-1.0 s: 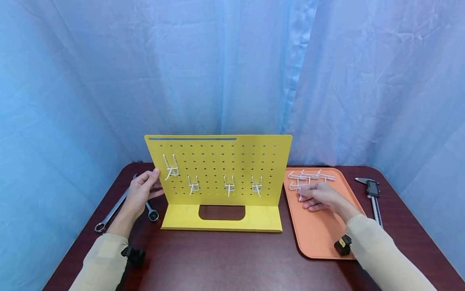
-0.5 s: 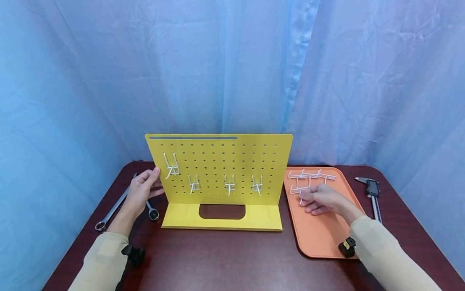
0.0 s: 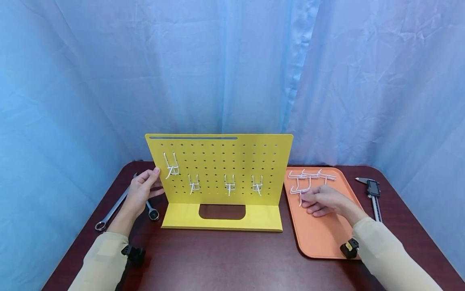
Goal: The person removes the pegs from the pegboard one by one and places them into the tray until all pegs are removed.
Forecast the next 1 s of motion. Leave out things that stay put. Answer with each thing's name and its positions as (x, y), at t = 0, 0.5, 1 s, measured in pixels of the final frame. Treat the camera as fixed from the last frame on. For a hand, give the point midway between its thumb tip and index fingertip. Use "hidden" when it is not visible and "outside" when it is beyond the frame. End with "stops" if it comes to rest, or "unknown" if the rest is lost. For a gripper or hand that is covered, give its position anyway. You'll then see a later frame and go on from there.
right hand: (303, 198) (299, 195) (282, 187)

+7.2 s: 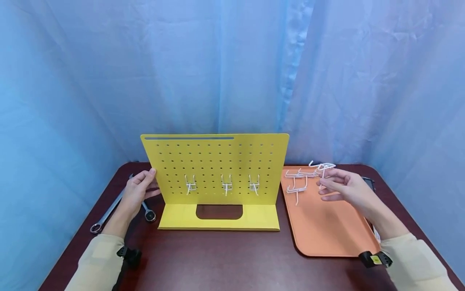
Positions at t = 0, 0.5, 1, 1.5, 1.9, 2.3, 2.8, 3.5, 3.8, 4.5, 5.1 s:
white metal peg hook: (323, 167) (322, 185) (320, 190) stops
right hand: (322, 179) (322, 196) (321, 200) (321, 201) (321, 200) (308, 194) (279, 194) (256, 188) stops

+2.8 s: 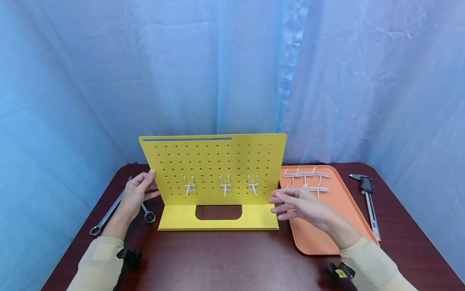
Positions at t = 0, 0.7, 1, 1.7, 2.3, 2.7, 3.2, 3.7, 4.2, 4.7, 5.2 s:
white metal peg hook: (253, 185) (253, 184) (252, 185) (253, 185) (253, 185) (251, 185) (257, 181) (276, 177) (317, 167) (334, 176) (334, 186)
right hand: (277, 194) (255, 188) (252, 188) (253, 188) (252, 188) (251, 189) (256, 187) (277, 184) (314, 174) (332, 180) (333, 190)

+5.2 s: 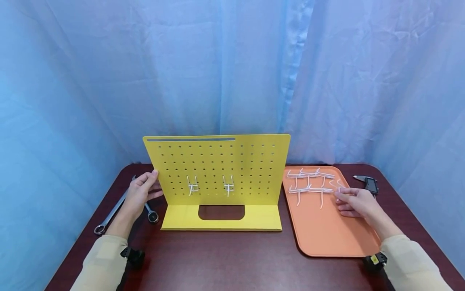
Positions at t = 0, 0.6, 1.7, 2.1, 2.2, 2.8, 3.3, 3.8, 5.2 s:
right hand: (338, 192) (337, 195) (339, 193) (334, 186) (327, 182) (273, 188) (236, 192) (230, 188) (232, 191)

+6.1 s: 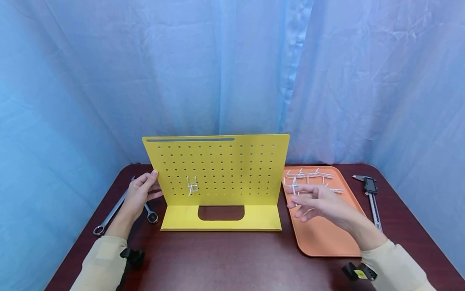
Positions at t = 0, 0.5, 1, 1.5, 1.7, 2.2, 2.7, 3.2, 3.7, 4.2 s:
white metal peg hook: (294, 186) (314, 194) (313, 204) (310, 204) stops
right hand: (292, 195) (315, 204) (312, 210) (311, 211) (311, 209) (314, 211) (314, 209) (287, 196) (241, 189) (207, 191)

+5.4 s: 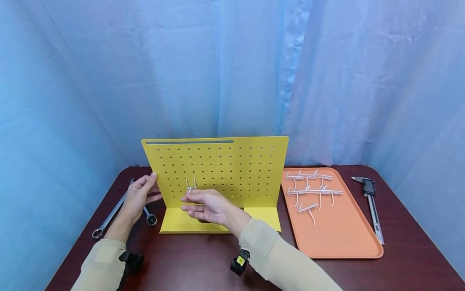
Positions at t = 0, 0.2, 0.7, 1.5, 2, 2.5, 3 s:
white metal peg hook: (191, 188) (190, 188) (190, 186) (272, 186) (322, 191) (332, 209) (333, 212)
right hand: (190, 193) (189, 194) (190, 196) (274, 197) (323, 199) (336, 220) (337, 221)

